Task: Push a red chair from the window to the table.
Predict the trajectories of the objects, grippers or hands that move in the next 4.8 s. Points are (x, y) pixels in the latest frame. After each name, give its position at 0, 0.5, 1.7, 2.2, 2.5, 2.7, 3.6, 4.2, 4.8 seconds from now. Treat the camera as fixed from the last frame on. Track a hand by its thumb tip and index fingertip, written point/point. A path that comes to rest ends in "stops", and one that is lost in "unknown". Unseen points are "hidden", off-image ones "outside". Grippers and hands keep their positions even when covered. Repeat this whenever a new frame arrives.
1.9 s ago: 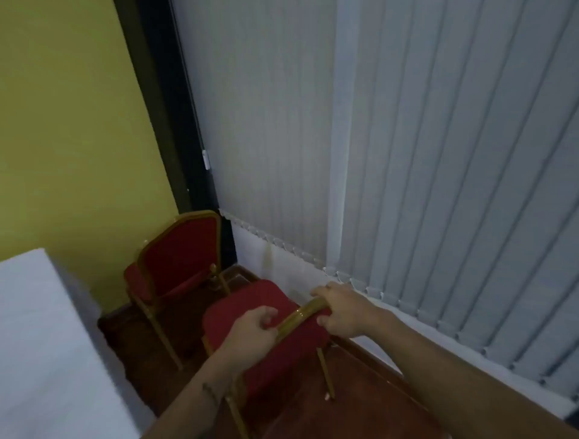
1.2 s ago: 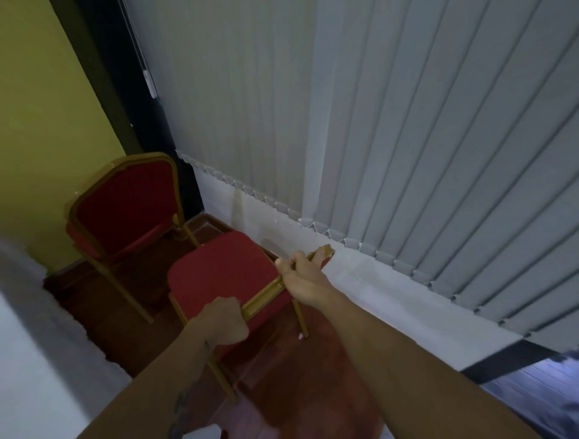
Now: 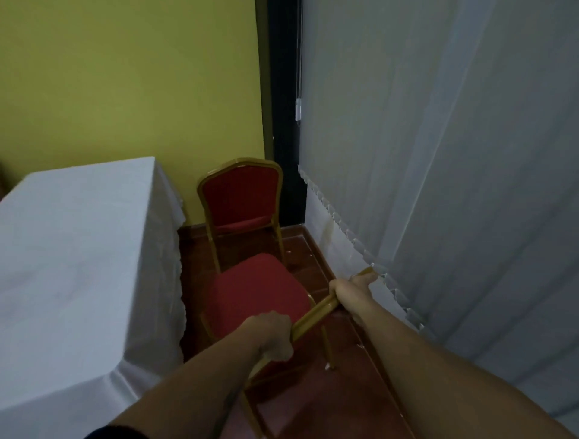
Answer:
red chair with gold frame: (276, 308) (236, 303) (224, 277) (219, 247) (216, 244) (214, 245) (202, 201) stops
left hand: (285, 349)/(283, 341) (269, 331)/(263, 325) (274, 265)/(261, 267) (258, 243)/(248, 246) (248, 238)/(240, 242) (243, 239)/(235, 243) (216, 202)/(206, 200) (243, 159)/(235, 153) (240, 169)/(239, 170)
right hand: (332, 293)/(373, 272) (296, 270)/(317, 245) (264, 224)/(269, 203) (244, 207)/(245, 190) (234, 205)/(238, 186) (229, 207)/(234, 190) (226, 182)/(227, 173) (261, 167)/(252, 162) (267, 170)/(253, 174)

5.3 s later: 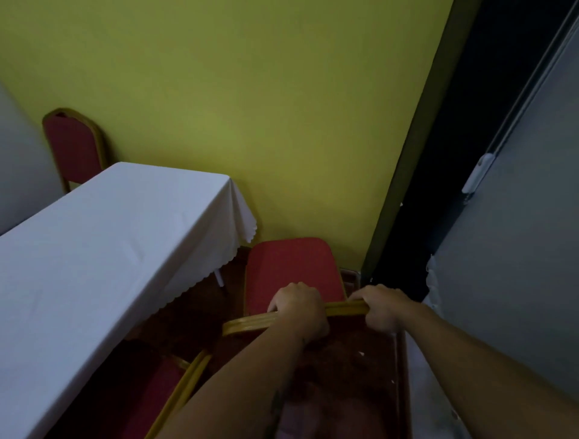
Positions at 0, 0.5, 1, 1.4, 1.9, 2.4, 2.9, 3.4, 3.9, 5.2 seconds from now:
red chair with gold frame: (294, 294) (302, 302) (295, 303) (280, 295) (251, 300) (236, 295) (237, 291) (236, 292) (222, 282) (214, 275)
left hand: (314, 322)/(302, 310) (269, 340)/(271, 335) (275, 355)/(277, 346) (293, 354)/(294, 344) (307, 334)/(299, 325) (297, 302)/(292, 294) (300, 296)/(291, 285) (312, 290)/(302, 283) (265, 285)/(264, 274) (230, 287)/(230, 282)
right hand: (371, 316)/(347, 314) (376, 315)/(403, 296) (323, 313)/(358, 309) (335, 297)/(351, 289) (323, 268)/(323, 262) (304, 244)/(304, 240) (306, 237)/(306, 236) (311, 230)/(311, 229) (273, 225)/(278, 221) (242, 238)/(255, 236)

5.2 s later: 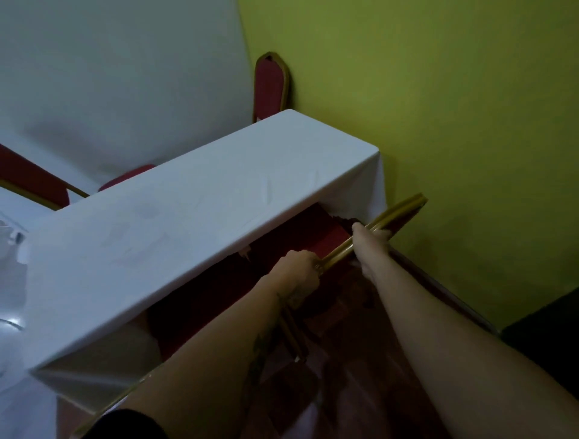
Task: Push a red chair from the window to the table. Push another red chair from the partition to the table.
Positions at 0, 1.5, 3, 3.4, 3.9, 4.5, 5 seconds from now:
red chair with gold frame: (321, 244) hidden hidden hidden hidden (282, 217) (282, 217)
red chair with gold frame and white-wrapped legs: (63, 190) (63, 190) (46, 175) (60, 173) (72, 174) (81, 183) (87, 180)
left hand: (318, 272)/(322, 267) outside outside outside outside outside outside/(8, 144)
right hand: (354, 229)/(371, 232) outside outside outside outside outside outside/(4, 160)

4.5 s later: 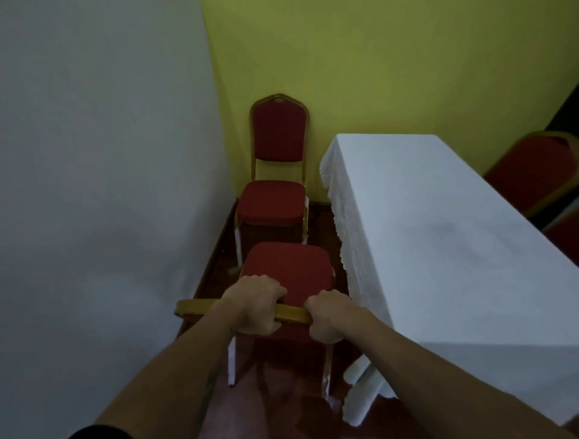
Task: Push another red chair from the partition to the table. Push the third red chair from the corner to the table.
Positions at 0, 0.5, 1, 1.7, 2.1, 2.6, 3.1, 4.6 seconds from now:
red chair with gold frame and white-wrapped legs: (282, 294) (249, 278) (219, 264) (215, 268) (210, 280) (223, 264) (253, 244) (257, 210)
left hand: (282, 323)/(278, 309) (231, 301)/(230, 285) (195, 262)/(200, 251) (207, 257)/(193, 252) (191, 250)/(191, 250) (199, 233)/(206, 228) (236, 212)/(224, 199) (213, 159)/(218, 157)
right hand: (312, 325)/(314, 322) (254, 319)/(263, 309) (226, 306)/(243, 296) (225, 312)/(235, 305) (187, 312)/(203, 303) (190, 292)/(209, 287) (223, 268)/(249, 248) (233, 165)/(251, 161)

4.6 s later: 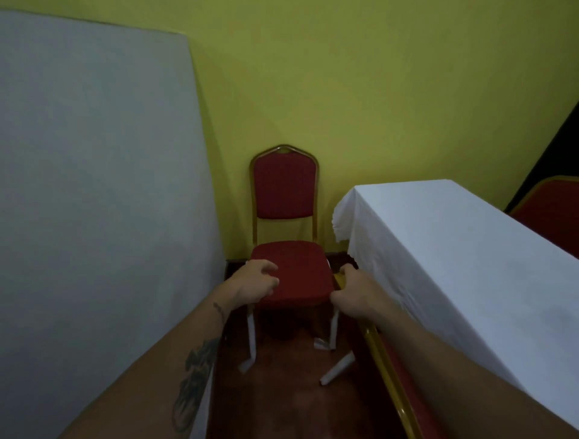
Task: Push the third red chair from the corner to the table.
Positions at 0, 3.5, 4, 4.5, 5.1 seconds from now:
red chair with gold frame and white-wrapped legs: (287, 237) (281, 223) (281, 221) (291, 235) (306, 250)
left hand: (279, 279)/(276, 267) (244, 177)/(241, 176) (246, 186)/(240, 186) (242, 204)/(250, 204) (271, 184)/(271, 187)

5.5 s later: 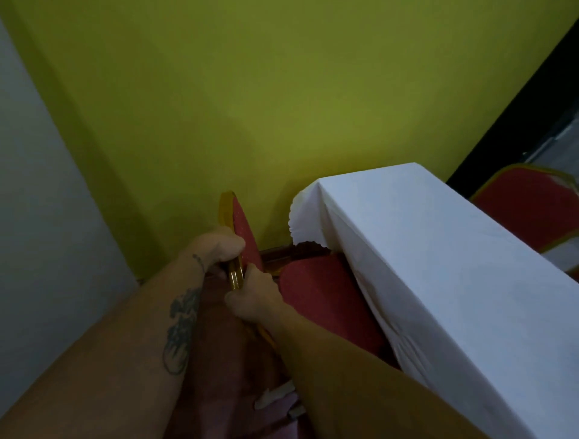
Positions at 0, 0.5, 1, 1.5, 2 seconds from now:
red chair with gold frame and white-wrapped legs: (285, 285) (333, 312) (336, 307) (346, 323) (346, 304)
left hand: (235, 249)/(236, 257) (292, 275)/(262, 260) (310, 263)/(272, 249) (339, 327)/(322, 314) (326, 305)/(320, 303)
right hand: (224, 295)/(241, 278) (300, 333)/(304, 311) (323, 335)/(328, 321) (382, 416)/(388, 396) (381, 393)/(397, 385)

